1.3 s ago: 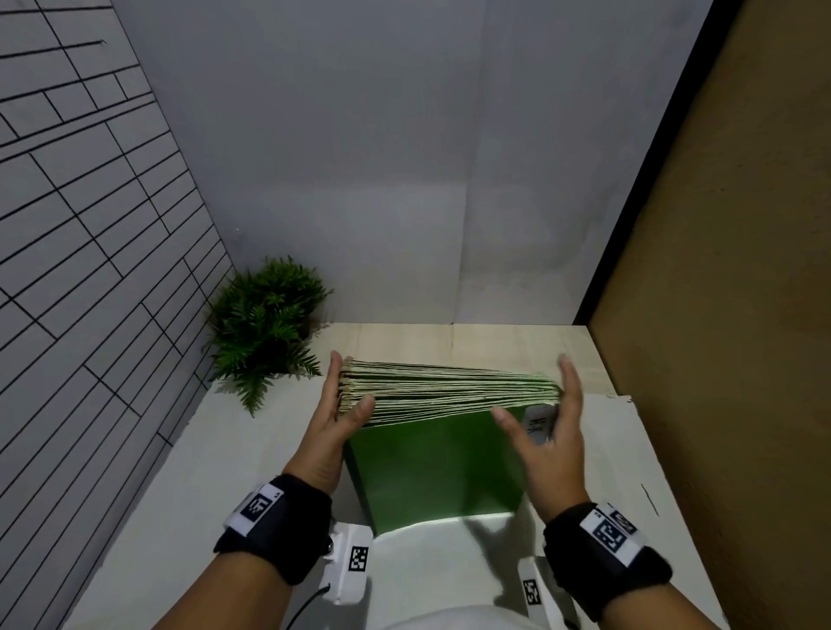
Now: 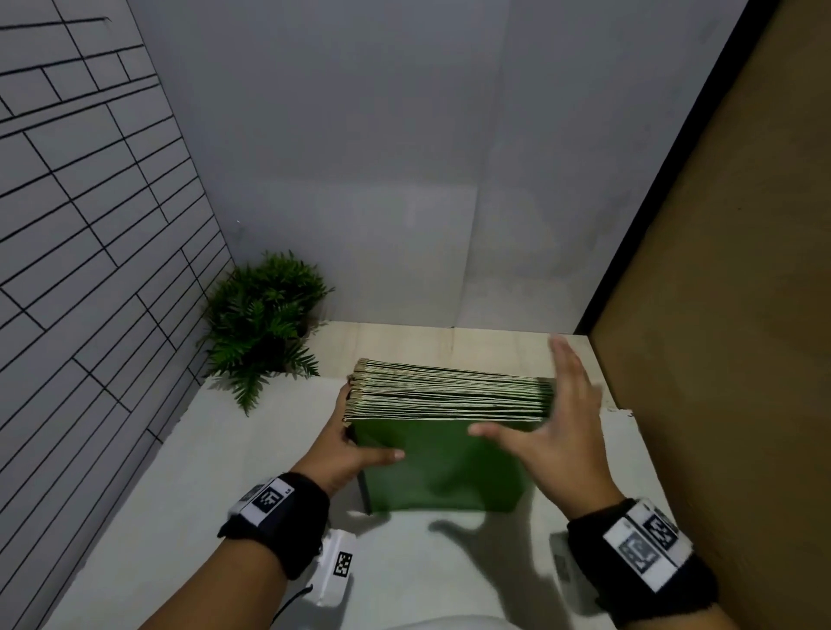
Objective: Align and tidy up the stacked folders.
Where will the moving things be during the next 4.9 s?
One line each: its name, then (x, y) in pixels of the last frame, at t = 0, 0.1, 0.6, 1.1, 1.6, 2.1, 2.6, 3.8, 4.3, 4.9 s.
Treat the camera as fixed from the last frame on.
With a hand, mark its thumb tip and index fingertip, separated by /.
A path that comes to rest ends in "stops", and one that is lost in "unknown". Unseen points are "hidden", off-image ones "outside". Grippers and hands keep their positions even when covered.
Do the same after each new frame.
stack of green folders: (447, 435) (442, 438) (412, 438) (430, 443) (429, 440) (422, 438) (418, 439) (431, 445) (473, 455) (596, 465)
left hand: (402, 462)/(378, 391) (402, 468)/(383, 402) (346, 492)/(310, 441) (366, 442)/(342, 395) (335, 386)/(334, 354) (336, 388)/(328, 357) (336, 391)/(325, 356) (381, 401)/(356, 393) (458, 450)/(435, 417) (553, 458)/(510, 462)
right hand: (468, 428)/(542, 335) (413, 458)/(448, 326) (397, 417)/(417, 383) (493, 448)/(517, 410) (490, 459)/(512, 383) (475, 455)/(506, 377) (462, 455)/(483, 368) (501, 468)/(508, 416) (547, 448)/(576, 407) (652, 485)/(668, 495)

